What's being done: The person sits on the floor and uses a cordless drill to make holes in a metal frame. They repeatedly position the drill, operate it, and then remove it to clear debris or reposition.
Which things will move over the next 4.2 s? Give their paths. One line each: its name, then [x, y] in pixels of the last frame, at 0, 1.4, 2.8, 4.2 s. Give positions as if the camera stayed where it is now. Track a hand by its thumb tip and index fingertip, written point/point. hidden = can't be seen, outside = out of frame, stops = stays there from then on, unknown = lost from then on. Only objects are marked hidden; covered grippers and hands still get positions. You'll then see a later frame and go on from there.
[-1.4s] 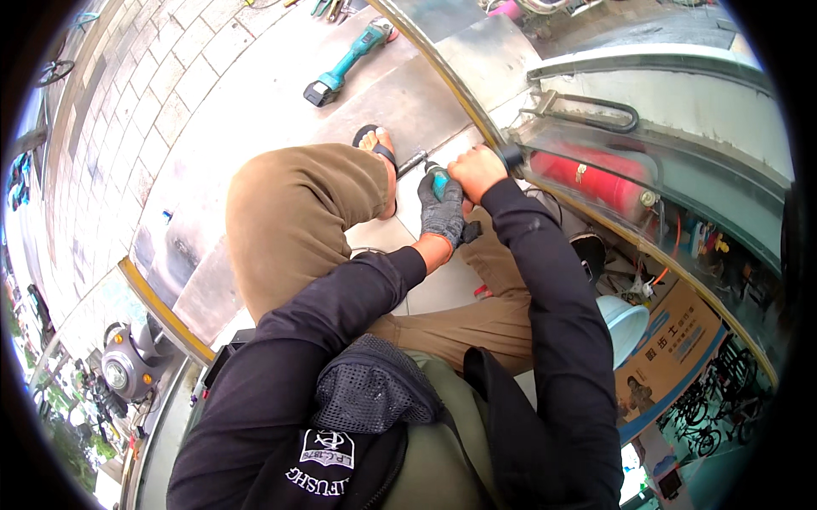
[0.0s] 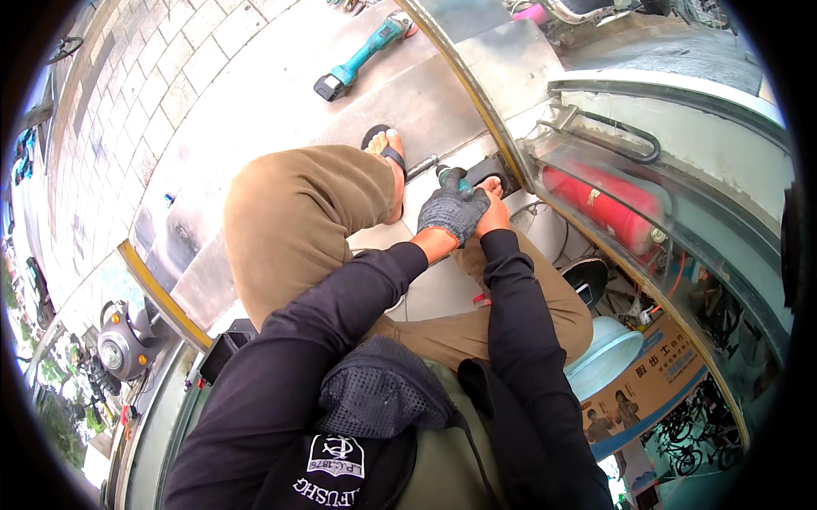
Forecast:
teal cordless drill: [454, 185] [454, 194] [423, 228] [426, 325]
left hand: [482, 194]/[459, 177] [475, 204]/[453, 184] [396, 198]/[393, 183] [443, 182]/[432, 159]
right hand: [457, 205]/[474, 193] [446, 211]/[459, 204] [445, 234]/[448, 230] [450, 319]/[458, 307]

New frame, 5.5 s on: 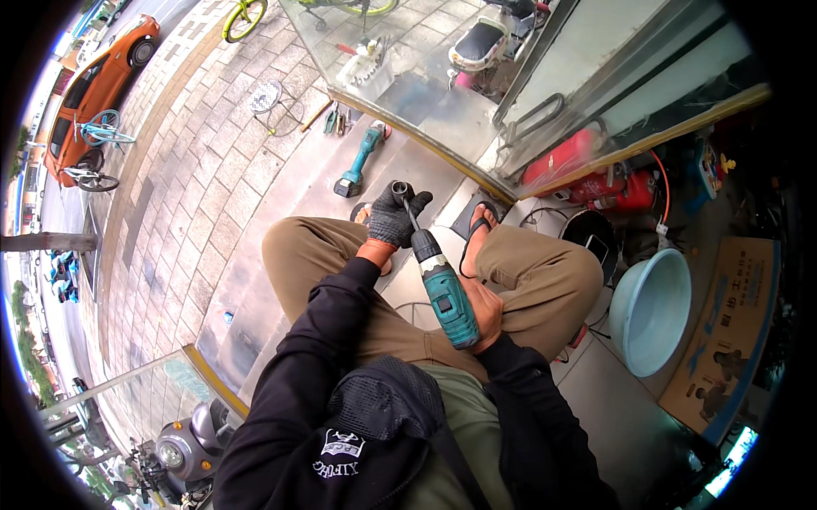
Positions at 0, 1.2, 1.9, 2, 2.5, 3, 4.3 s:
teal cordless drill: [447, 298] [442, 299] [448, 307] [451, 318] [443, 334] [443, 331] [446, 321]
short metal tube piece: [400, 193] [403, 197] [408, 191] [409, 189] [407, 189] [409, 184] [415, 181]
left hand: [431, 199]/[413, 201] [425, 203]/[416, 204] [429, 193]/[420, 194] [432, 183]/[423, 186] [435, 189]/[426, 189] stops
right hand: [446, 301]/[458, 274] [437, 306]/[451, 289] [442, 312]/[456, 296] [448, 315]/[462, 304] [441, 328]/[458, 315] stops

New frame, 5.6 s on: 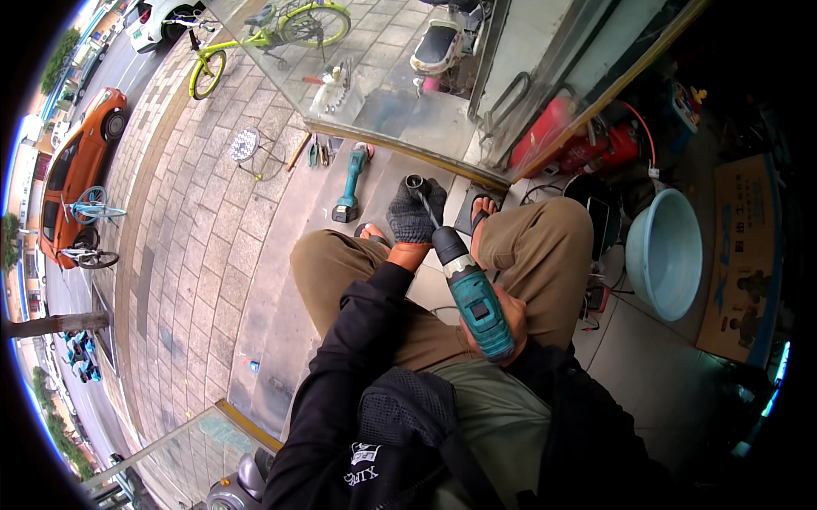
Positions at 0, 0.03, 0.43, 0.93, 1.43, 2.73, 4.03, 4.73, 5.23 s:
teal cordless drill: [474, 303] [474, 304] [474, 302] [477, 297] [468, 266] [466, 225] [452, 219] stops
short metal tube piece: [414, 186] [414, 187] [416, 186] [418, 184] [421, 193] [441, 222] stops
left hand: [440, 186]/[428, 187] [440, 187]/[428, 188] [440, 187]/[429, 188] [440, 189]/[429, 189] [437, 201]/[427, 198] [447, 231]/[438, 230] [433, 226]/[433, 230] [433, 228]/[433, 232] [427, 224]/[427, 226]
right hand: [464, 315]/[479, 298] [465, 314]/[479, 298] [465, 314]/[478, 296] [465, 314]/[476, 285] [457, 287]/[465, 267] [457, 238]/[460, 242] [447, 229]/[455, 232] stops

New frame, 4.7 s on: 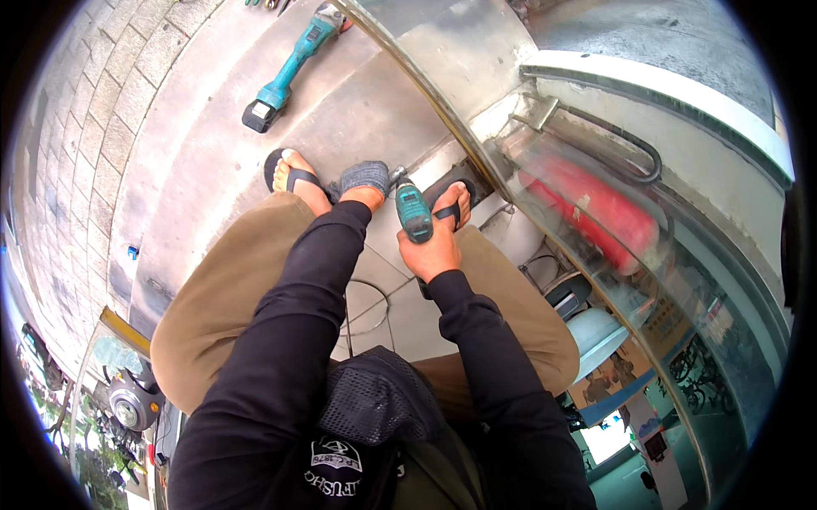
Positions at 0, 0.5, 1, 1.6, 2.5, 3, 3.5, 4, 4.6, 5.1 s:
teal cordless drill: [414, 213] [411, 209] [411, 212] [416, 203] [423, 203] stops
left hand: [379, 179]/[377, 178] [374, 168]/[372, 165] [381, 172]/[378, 171] [452, 203]/[411, 190] [455, 203]/[419, 194] [455, 212]/[423, 192] [454, 215]/[424, 190] [460, 202]/[429, 197] [454, 208]/[433, 198] [459, 213]/[425, 194]
right hand: [402, 232]/[416, 228] [405, 227]/[414, 225] [399, 230]/[412, 226] [405, 230]/[419, 216] [411, 235]/[431, 212] [413, 236]/[438, 198] [412, 238]/[430, 205] [412, 239]/[432, 196] [408, 239]/[439, 194] [406, 246]/[441, 193]

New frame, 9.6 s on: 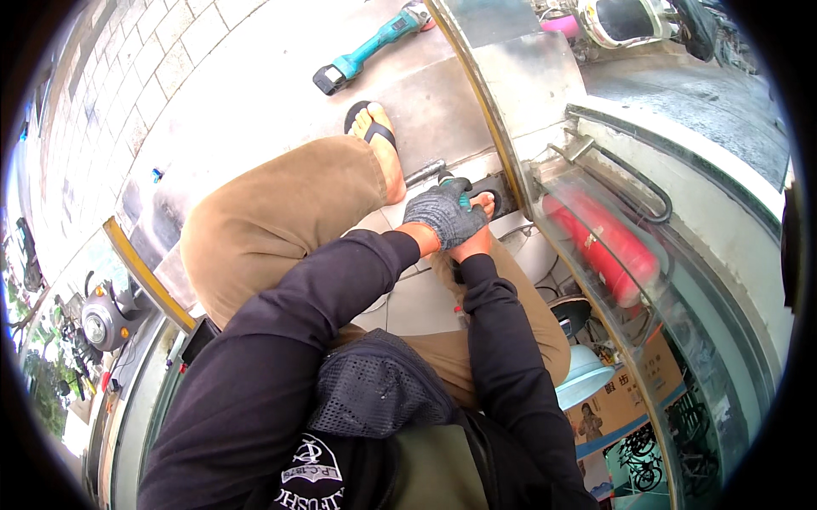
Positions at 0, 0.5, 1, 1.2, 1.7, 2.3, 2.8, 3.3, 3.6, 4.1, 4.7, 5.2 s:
left hand: [482, 209]/[462, 191] [489, 209]/[464, 190] [486, 204]/[462, 187] [490, 202]/[463, 189] [486, 207]/[448, 172] [481, 208]/[448, 220] [467, 210]/[456, 214] stops
right hand: [434, 231]/[466, 198] [434, 229]/[474, 196] [436, 226]/[470, 198] [434, 225]/[469, 198] [439, 218]/[471, 201] [442, 215]/[473, 199] [447, 213]/[459, 208] [449, 217]/[461, 210] stops

